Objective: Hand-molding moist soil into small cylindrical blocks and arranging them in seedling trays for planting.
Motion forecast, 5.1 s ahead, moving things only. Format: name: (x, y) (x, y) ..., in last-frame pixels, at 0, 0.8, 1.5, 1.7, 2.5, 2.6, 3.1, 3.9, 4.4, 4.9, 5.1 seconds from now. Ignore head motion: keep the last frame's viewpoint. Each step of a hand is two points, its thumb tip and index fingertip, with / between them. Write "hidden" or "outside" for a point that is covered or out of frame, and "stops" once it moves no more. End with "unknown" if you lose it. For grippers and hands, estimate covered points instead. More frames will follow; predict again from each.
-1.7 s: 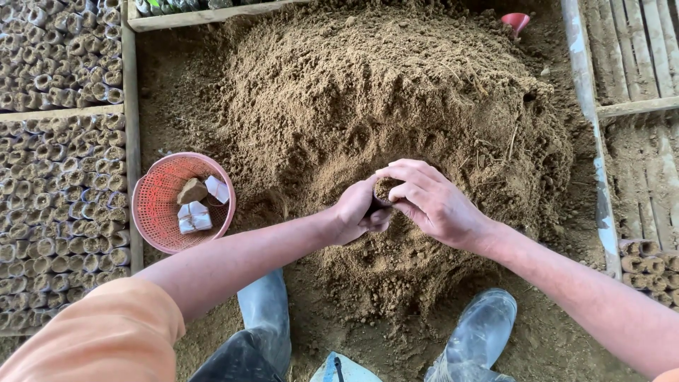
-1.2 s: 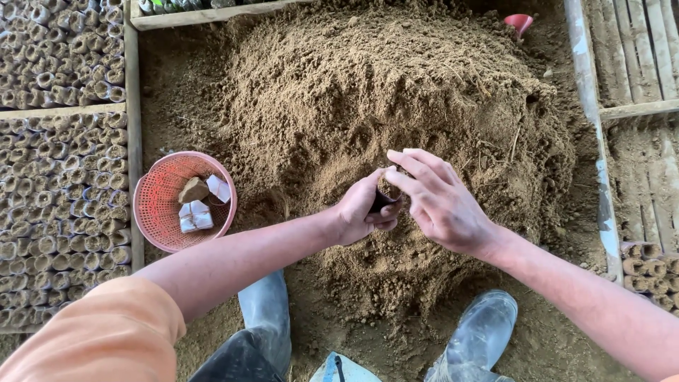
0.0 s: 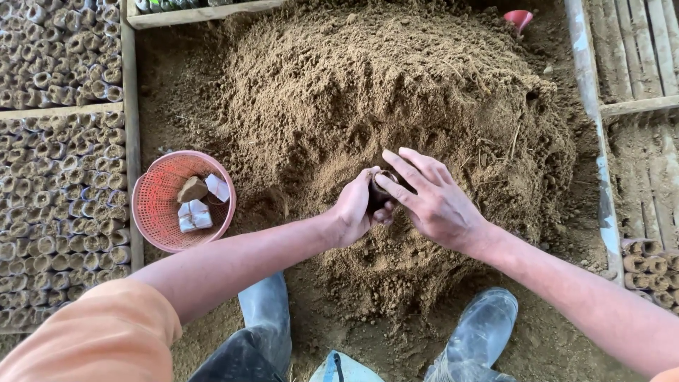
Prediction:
small soil-filled seedling bag: (380, 189) (369, 186) (382, 192) (379, 197) (382, 200) (382, 201) (383, 202) stops
left hand: (375, 167)/(398, 188) (360, 167)/(375, 186) (370, 176)/(396, 195) (373, 173)/(392, 196) (381, 181)/(394, 207) (380, 183)/(393, 211) (382, 184)/(392, 211) (386, 190)/(389, 215) (383, 188)/(385, 210) (382, 189)/(376, 213) (385, 191)/(375, 215)
right hand: (405, 196)/(379, 176) (406, 197)/(401, 190) (409, 188)/(396, 151) (393, 211)/(380, 175) (392, 216)/(380, 201) (391, 215)/(384, 205) (388, 216)/(392, 204) (394, 207)/(397, 209) (390, 215)/(391, 208) stops

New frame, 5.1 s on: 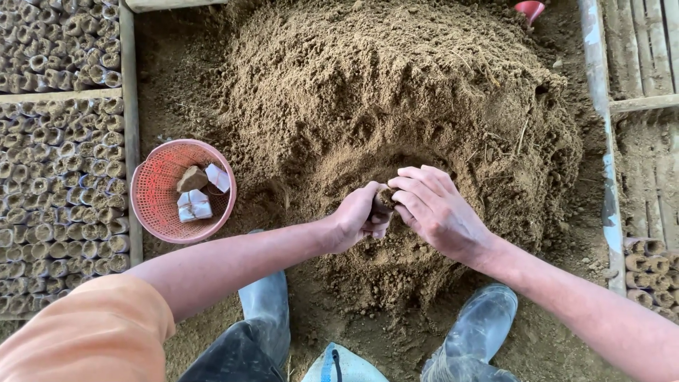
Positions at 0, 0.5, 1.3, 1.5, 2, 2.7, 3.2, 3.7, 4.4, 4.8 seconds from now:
right hand: (397, 211)/(396, 199) (422, 179)/(420, 180) (412, 207)/(411, 211) (411, 212)/(411, 214) (412, 215)/(408, 222) (405, 226)/(396, 222) (436, 168)/(413, 162) (397, 218)/(388, 174) (388, 229)/(377, 186) (387, 228)/(384, 178)

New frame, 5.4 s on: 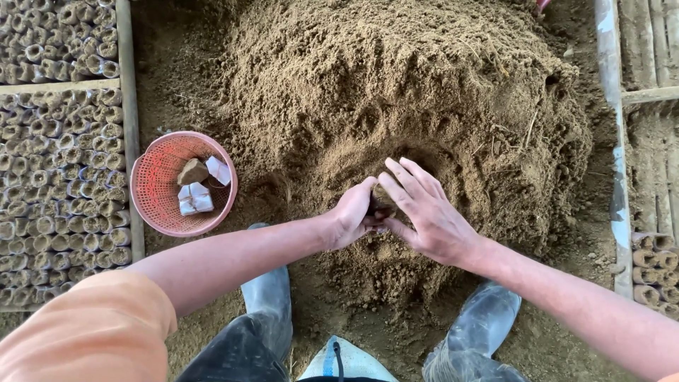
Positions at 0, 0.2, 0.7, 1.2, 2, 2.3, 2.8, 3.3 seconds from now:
small soil-filled seedling bag: (383, 198) (384, 194) (381, 195) (386, 198) (385, 207) (391, 206) (418, 209) (424, 211)
left hand: (379, 180)/(392, 198) (383, 174)/(393, 193) (385, 178)/(387, 192) (384, 179)/(387, 191) (369, 165)/(400, 209) (374, 166)/(403, 207) (401, 211)/(394, 217) (378, 250)/(401, 207)
right hand: (385, 222)/(378, 175) (389, 222)/(385, 173) (391, 219)/(381, 178) (383, 218)/(380, 178) (382, 221)/(375, 195) (388, 212)/(382, 195) (411, 214)/(409, 202) (410, 218)/(413, 208)

